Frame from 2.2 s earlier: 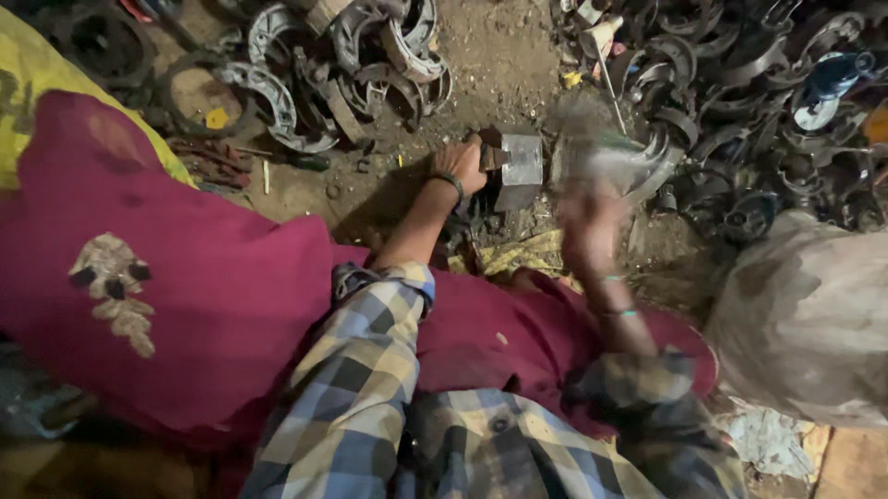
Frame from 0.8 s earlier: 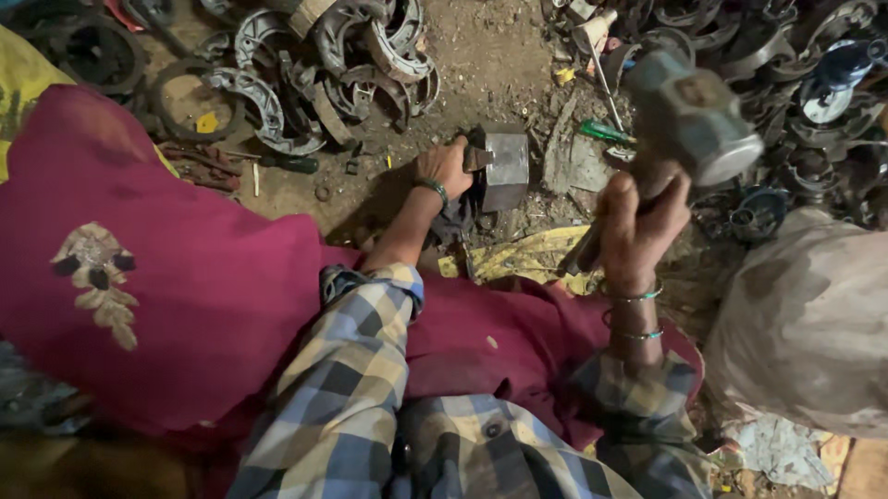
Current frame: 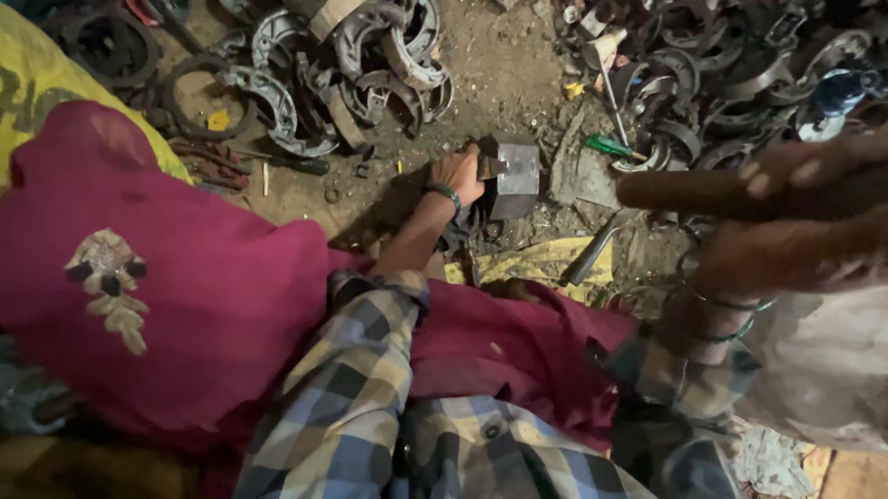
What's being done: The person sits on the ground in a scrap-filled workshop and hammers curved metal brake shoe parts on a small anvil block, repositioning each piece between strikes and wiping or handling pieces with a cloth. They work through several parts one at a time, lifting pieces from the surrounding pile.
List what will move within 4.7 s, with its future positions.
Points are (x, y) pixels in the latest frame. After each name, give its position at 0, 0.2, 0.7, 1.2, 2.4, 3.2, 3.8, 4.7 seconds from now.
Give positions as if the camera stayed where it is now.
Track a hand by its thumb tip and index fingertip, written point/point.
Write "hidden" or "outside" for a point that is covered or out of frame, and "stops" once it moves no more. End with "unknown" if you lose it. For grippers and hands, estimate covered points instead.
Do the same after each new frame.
wooden-handled hammer: (777, 194) (549, 191) (774, 198) (768, 174) (600, 169) (699, 160) (589, 165) (582, 192)
dark rag: (472, 219) (473, 218) (475, 217) (468, 223) (466, 222) (471, 219) (465, 224) (438, 208)
curved brake shoe with brown lining: (490, 166) (489, 166) (488, 165) (488, 167) (485, 165) (488, 164) (484, 164) (465, 158)
left hand: (475, 181)/(471, 156) (476, 176)/(471, 154) (476, 178)/(469, 153) (475, 178)/(470, 154) (478, 176)/(475, 146) (476, 172)/(471, 146) (475, 166)/(467, 124) (461, 188)/(458, 147)
right hand: (776, 182)/(803, 172) (547, 199)/(567, 190) (789, 170)/(832, 165) (725, 188)/(738, 177) (579, 181)/(594, 173) (665, 187)/(669, 178) (575, 179)/(595, 187) (571, 172)/(563, 192)

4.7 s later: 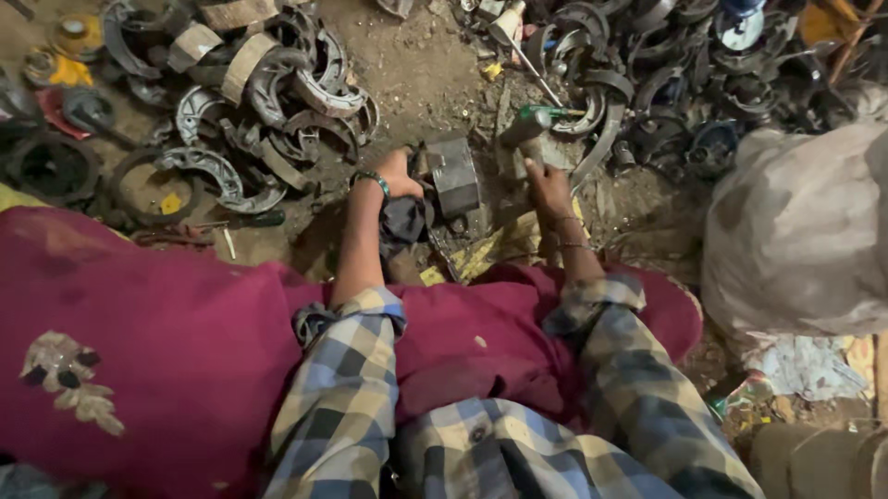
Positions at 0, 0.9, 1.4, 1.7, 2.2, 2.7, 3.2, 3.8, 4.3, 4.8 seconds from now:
wooden-handled hammer: (534, 159) (552, 172) stops
steel anvil block: (454, 175) (454, 175) (454, 175) (454, 175) (450, 164) (455, 144) (457, 144) (462, 160) (469, 160) (471, 163)
dark rag: (405, 218) (384, 211) (394, 223) (409, 224) (389, 241) (367, 226) stops
curved brake shoe with brown lining: (420, 164) (464, 156) hidden hidden hidden hidden hidden hidden hidden hidden
left hand: (425, 192)/(411, 155) (397, 199)/(401, 161) (415, 199)/(410, 163) (438, 200)/(399, 175) (407, 232)/(384, 208) (427, 187)/(416, 162) (461, 217)/(443, 187) (428, 173)/(427, 172) (372, 116)/(363, 105) (230, 159)/(190, 169)
right hand: (519, 145)/(520, 166) (490, 154)/(493, 143) unknown

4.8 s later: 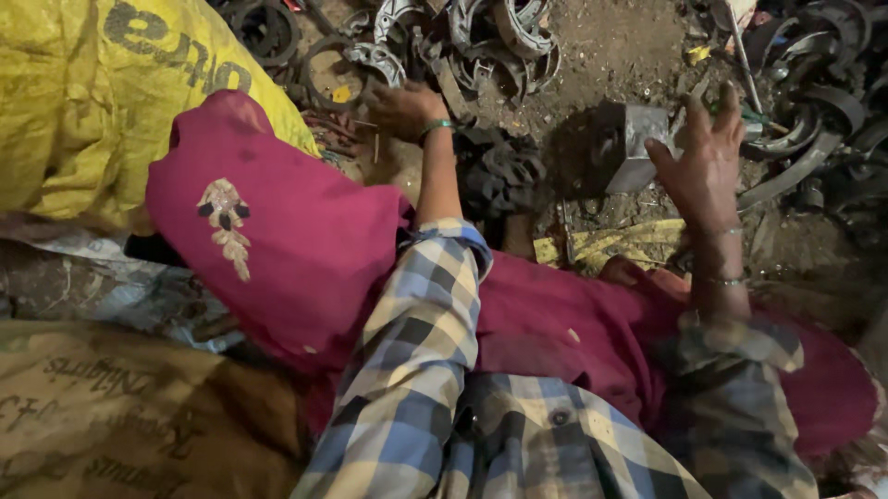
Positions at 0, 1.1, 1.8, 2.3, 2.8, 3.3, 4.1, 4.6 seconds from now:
steel anvil block: (629, 147) (632, 148) (635, 151) (638, 154) (638, 151) (642, 153) (687, 189) (687, 189)
curved brake shoe with tan lining: (451, 90) (437, 77) (435, 78) (433, 82) (459, 70) (469, 49) (586, 112) (621, 120)
left hand: (395, 71)/(359, 70) (448, 86)/(413, 62) (424, 88)/(416, 85) (423, 83)/(417, 79) (474, 74)/(474, 68) (473, 11)/(468, 27) (562, 33)/(586, 32) (578, 68)/(603, 58)
right hand: (648, 148)/(689, 99) (639, 173)/(657, 131) (639, 180)/(649, 146) (639, 183)/(647, 150) (634, 188)/(644, 157) (627, 186)/(637, 154) (609, 149)/(614, 115) (628, 147)/(644, 111)

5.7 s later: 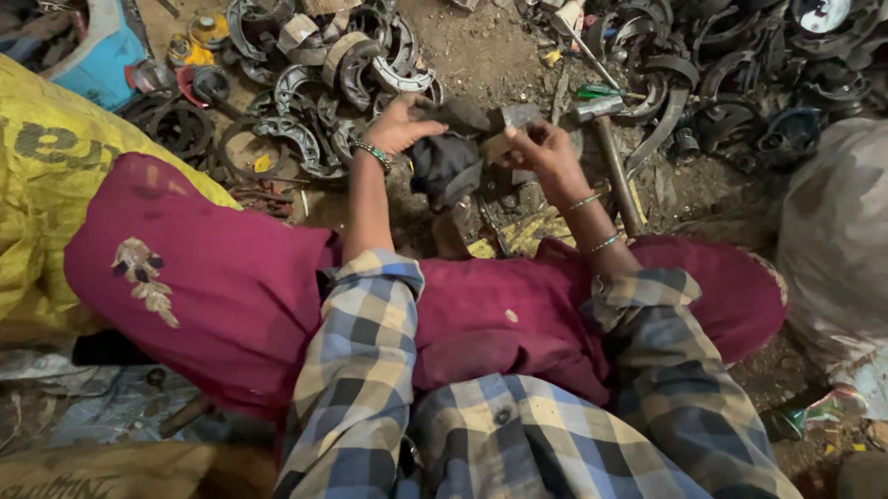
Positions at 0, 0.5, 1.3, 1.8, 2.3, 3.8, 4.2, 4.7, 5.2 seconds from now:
dark rag: (444, 159) (485, 159) (469, 130) (490, 153) (478, 150) (500, 127) (504, 123) (475, 136) (472, 154)
curved brake shoe with tan lining: (497, 143) (515, 134) (516, 126) (486, 144) (509, 123) (527, 120) (536, 124) (488, 137) (481, 130)
left hand: (452, 127)/(447, 101) (474, 169)/(486, 115) (471, 119)/(468, 99) (481, 143)/(494, 128) (480, 141)/(480, 117) (478, 107)/(481, 62) (517, 123)/(505, 96) (504, 140)/(496, 125) (494, 153)/(480, 128)
right hand: (507, 125)/(506, 134) (520, 111)/(518, 121) (503, 126)/(511, 109) (493, 136)/(480, 118) (497, 126)/(488, 125) (499, 122)/(508, 90) (507, 125)/(519, 98) (478, 172)/(482, 147) (483, 192)/(478, 159)

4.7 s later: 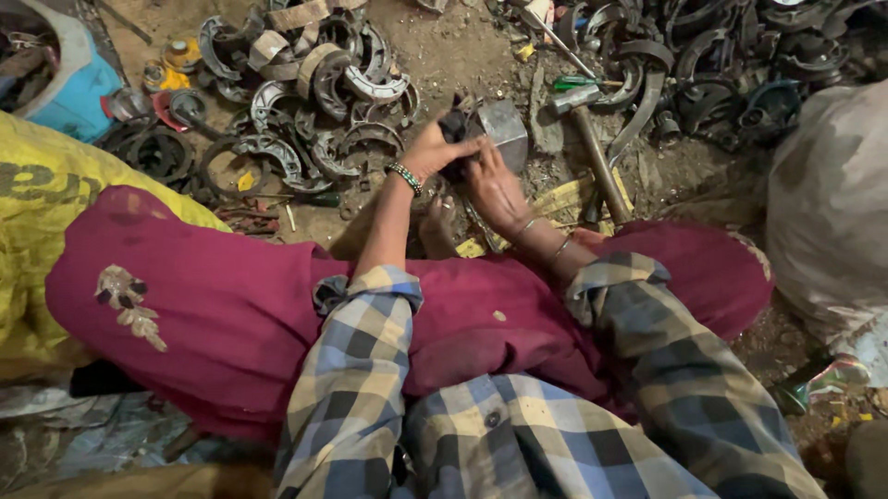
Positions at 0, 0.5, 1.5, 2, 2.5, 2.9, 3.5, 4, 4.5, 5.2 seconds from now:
wooden-handled hammer: (590, 141) (590, 141) (586, 135) (581, 130) (581, 82) (515, 148) (589, 101) (544, 117) (575, 95) (631, 70)
dark rag: (455, 136) (454, 154) (462, 160) (466, 157) (473, 155) (477, 152) (474, 153) (479, 150) (474, 151) (471, 151)
left hand: (486, 137)/(477, 123) (477, 151)/(462, 127) (477, 163)/(452, 127) (475, 160)/(448, 122) (480, 161)/(456, 130) (475, 149)/(456, 118) (479, 157)/(455, 127) (479, 147)/(456, 111) (472, 148)/(453, 122) (473, 149)/(452, 123)
right hand: (462, 171)/(464, 146) (468, 191)/(461, 159) (571, 144)/(604, 128) (573, 142)/(585, 128) (555, 115)/(572, 100) (501, 171)/(528, 160) (547, 144)/(576, 125) (520, 152)/(542, 147) (552, 123)/(591, 109) (584, 102)/(597, 82)

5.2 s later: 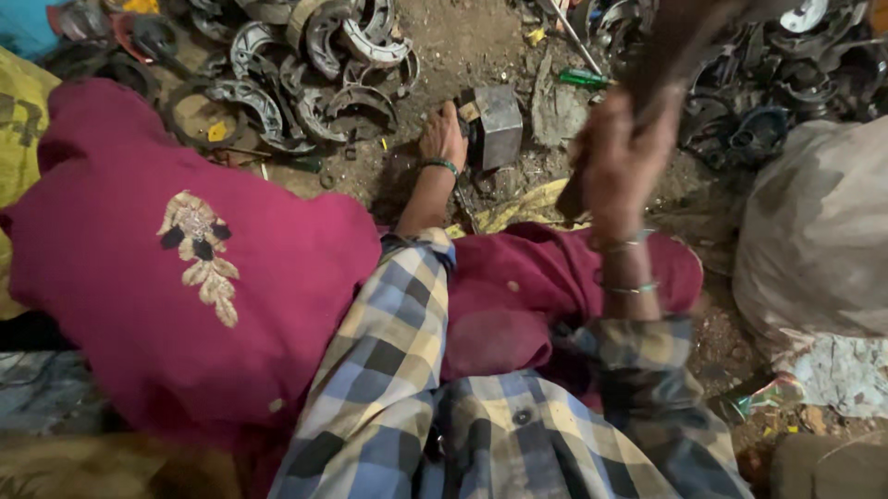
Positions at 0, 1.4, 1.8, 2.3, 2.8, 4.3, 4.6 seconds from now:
wooden-handled hammer: (663, 69) (741, 57) (558, 127) (753, 69) (574, 88) (563, 109) (749, 37)
left hand: (468, 131)/(451, 100) (463, 127)/(451, 96) (452, 111)/(446, 69) (464, 127)/(452, 94) (464, 122)/(451, 89) (449, 115)/(446, 94) (451, 111)/(449, 95)
right hand: (604, 97)/(619, 78) (725, 49)/(731, 19) (522, 133)/(537, 127) (785, 51)/(784, 22) (560, 119)/(562, 130) (541, 114)/(553, 125) (736, 56)/(739, 24)

